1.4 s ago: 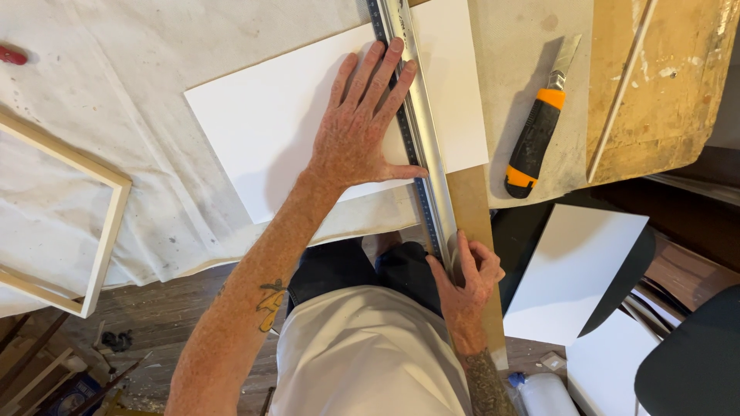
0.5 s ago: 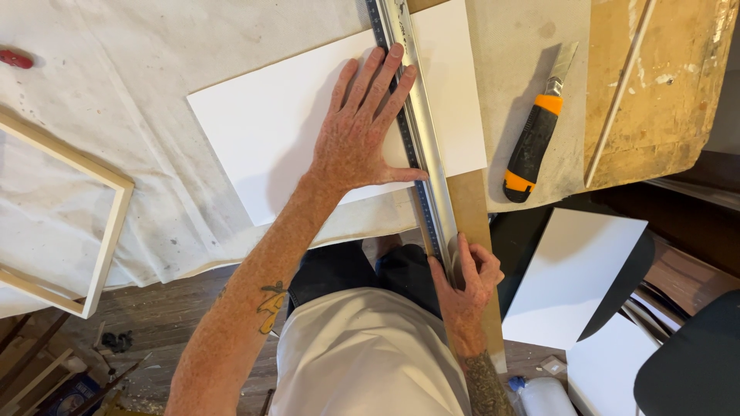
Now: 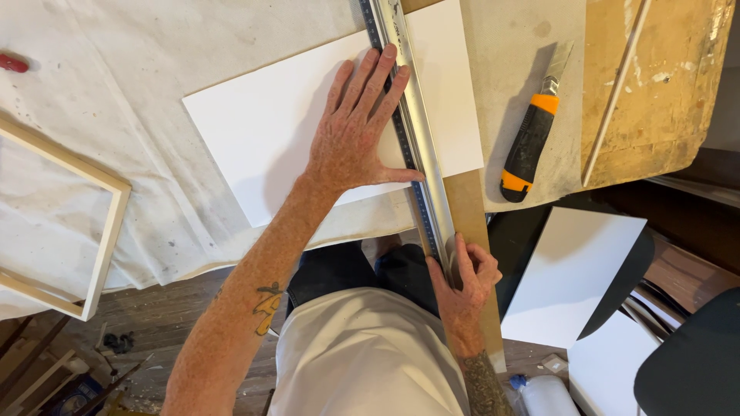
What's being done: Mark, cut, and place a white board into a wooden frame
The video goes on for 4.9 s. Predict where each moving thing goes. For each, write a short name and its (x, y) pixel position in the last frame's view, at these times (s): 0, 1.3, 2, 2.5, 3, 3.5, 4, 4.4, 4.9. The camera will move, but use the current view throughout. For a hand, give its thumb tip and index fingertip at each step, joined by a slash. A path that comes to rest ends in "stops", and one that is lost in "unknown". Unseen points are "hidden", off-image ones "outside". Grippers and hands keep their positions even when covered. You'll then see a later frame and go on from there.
long metal ruler: (425, 171) (428, 185) (428, 184) (427, 177) (424, 171) (426, 179) (429, 190) stops
black and orange utility knife: (532, 133) (532, 133) (462, 235) (457, 163) (428, 79) (426, 86) (436, 122) (448, 189) (485, 245)
left hand: (435, 183)/(405, 70) (426, 177)/(408, 64) (427, 177)/(407, 64) (426, 173)/(407, 61) (431, 169)/(409, 59) (429, 168)/(410, 61) (432, 167)/(411, 62) (436, 175)/(408, 63) (430, 174)/(410, 63)
right hand: (432, 259)/(457, 238) (492, 206)/(538, 178) (458, 244)/(465, 209) (453, 173)/(460, 131) (425, 92)/(433, 43) (419, 96)/(424, 46) (431, 129)/(434, 85) (445, 198)/(448, 158) (480, 255)/(485, 213)

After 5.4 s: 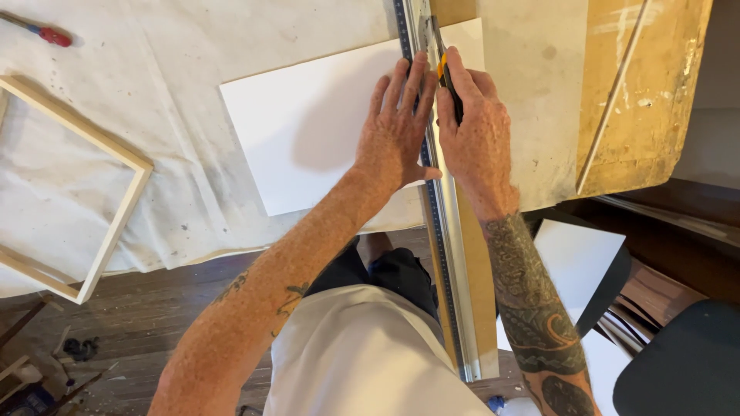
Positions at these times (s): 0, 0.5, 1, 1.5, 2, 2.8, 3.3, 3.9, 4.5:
white board: (338, 119) (338, 119) (338, 119) (338, 119) (338, 119) (338, 119) (338, 119) (338, 119) (329, 132)
long metal ruler: (439, 187) (440, 189) (441, 190) (439, 193) (439, 188) (440, 179) (435, 168) (432, 162) (434, 168)
black and orange utility knife: (449, 87) (450, 106) (460, 175) (472, 251) (451, 79) (499, 125) (595, 115) (613, 89) (469, 277)
wide white board offcut: hidden hidden hidden hidden hidden (491, 101) (556, 87) (640, 21) (631, 71)
left hand: (441, 175)/(432, 72) (442, 174)/(431, 74) (444, 176)/(430, 74) (439, 177)/(430, 74) (442, 175)/(429, 73) (440, 177)/(434, 73) (434, 175)/(436, 76) (441, 166)/(432, 79) (349, 125)/(324, 61)
right hand: (445, 91)/(451, 48) (447, 108)/(450, 72) (458, 179)/(461, 143) (469, 261)/(474, 228) (450, 82)/(454, 41) (462, 148)/(508, 114) (550, 128)/(586, 113) (570, 98)/(627, 88) (434, 285)/(477, 267)

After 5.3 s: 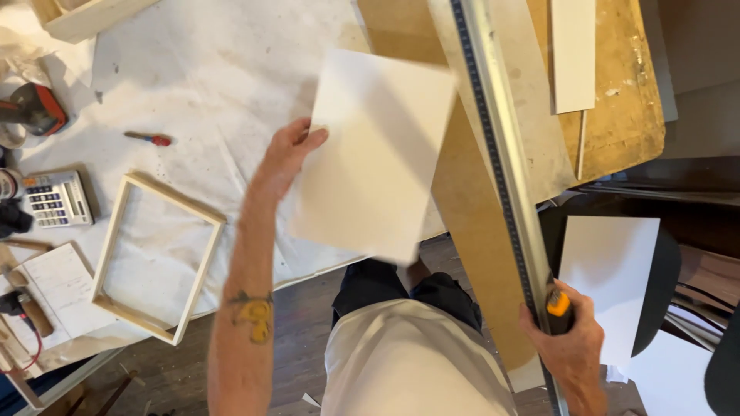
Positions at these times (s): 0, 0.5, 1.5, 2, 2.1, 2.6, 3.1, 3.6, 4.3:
white board: (370, 156) (390, 148) (384, 146) stops
long metal ruler: (511, 185) (446, 168) (453, 179) stops
black and orange utility knife: (560, 312) (513, 302) (493, 271) stops
left hand: (325, 134)/(328, 125) (359, 172)/(331, 161) (456, 179)/(429, 100) stops
right hand: (524, 314)/(559, 285) (491, 305)/(511, 285) (472, 267)/(491, 256) stops

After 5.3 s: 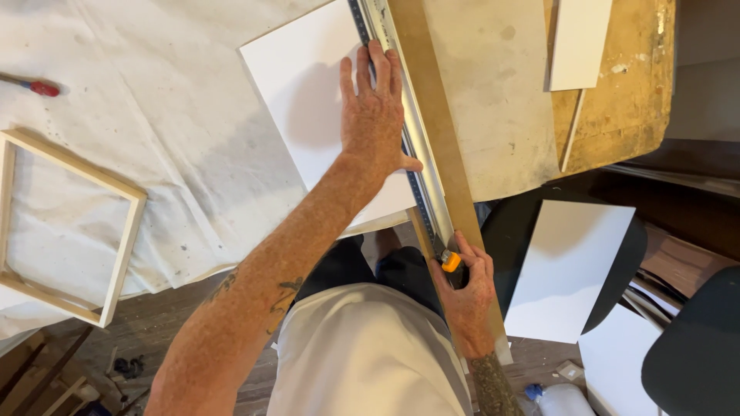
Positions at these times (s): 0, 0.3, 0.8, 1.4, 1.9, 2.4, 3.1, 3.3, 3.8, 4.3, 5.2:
black and orange utility knife: (454, 270) (476, 262) (466, 249) (484, 241) (419, 45) (413, 34) (405, 31) (407, 40) (425, 96) (446, 168) (452, 113)
right hand: (434, 260)/(458, 237) (459, 258)/(473, 237) (454, 255)/(467, 225) (470, 247)/(480, 216) (417, 51)/(422, 23) (415, 40)/(415, 11) (405, 35)/outside (407, 44)/(407, 6) (426, 102)/(426, 66) (449, 177)/(447, 142) (447, 123)/(450, 76)

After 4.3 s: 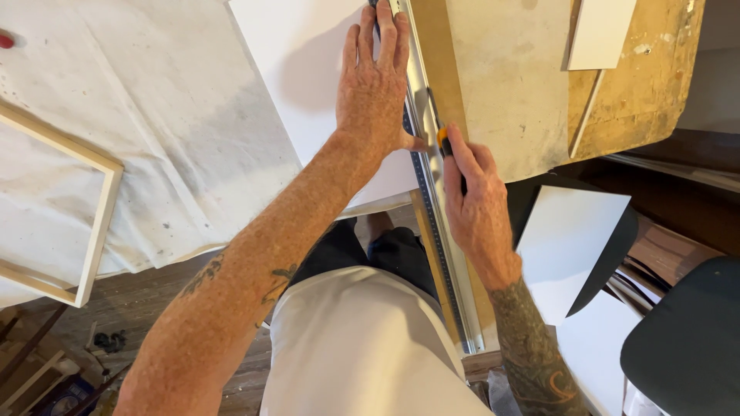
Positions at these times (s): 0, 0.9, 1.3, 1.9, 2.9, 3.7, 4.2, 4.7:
white board: (327, 83) (327, 83) (327, 83) (327, 83) (327, 83) (327, 83) (327, 83) (357, 96)
long metal ruler: (425, 156) (416, 161) (399, 147) (413, 155) (424, 163) (427, 149) (410, 141) (409, 126)
black and orange utility knife: (449, 154) (460, 93) outside (417, 53) (468, 251) (570, 116) (463, 250) (475, 247)
thin white offcut strip: hidden hidden hidden hidden (456, 101) (549, 25) (546, 38) (546, 38)
left hand: (427, 148)/(401, 15) (426, 153)/(404, 21) (423, 149)/(402, 19) (425, 147)/(404, 18) (423, 151)/(399, 18) (420, 155)/(401, 20) (378, 102)/(339, 26) (293, 90)/(277, 72)
right hand: (451, 163)/(451, 125) (454, 105)/(461, 51) outside (420, 72)/(418, 11) (465, 269)/(469, 228) (532, 124)/(555, 120) (430, 264)/(469, 250) (444, 255)/(477, 238)

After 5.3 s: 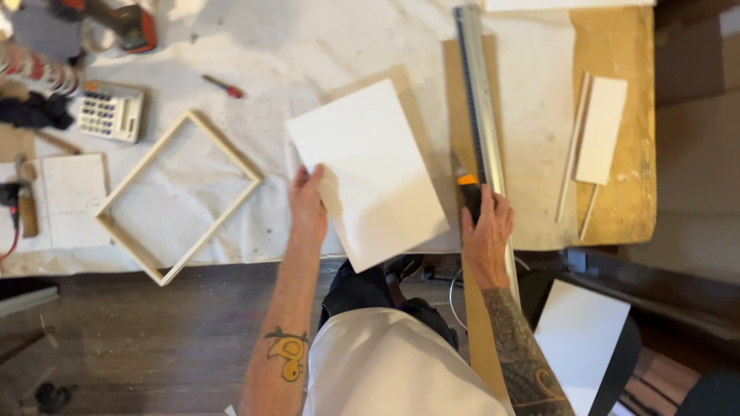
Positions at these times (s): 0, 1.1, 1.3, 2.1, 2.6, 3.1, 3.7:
white board: (368, 173) (482, 176) (534, 163) (366, 164) (360, 165) (358, 161) (347, 161)
long metal ruler: (491, 179) (456, 147) stops
rectangular wooden frame: (178, 196) (179, 172) (258, 140) (354, 163) (349, 159) (362, 160) (348, 161)
left hand: (322, 167)/(317, 162) (72, 169)/(70, 144) (185, 150)/(191, 143) (304, 236)/(294, 229) (292, 213)/(273, 168) (292, 211)/(280, 174) (291, 210)/(281, 177)
right hand: (465, 211)/(484, 186) (539, 200)/(536, 195) (592, 205)/(587, 187) (424, 136)/(428, 149) (410, 138)/(416, 150) (407, 147)/(432, 128) (413, 176)/(426, 152)

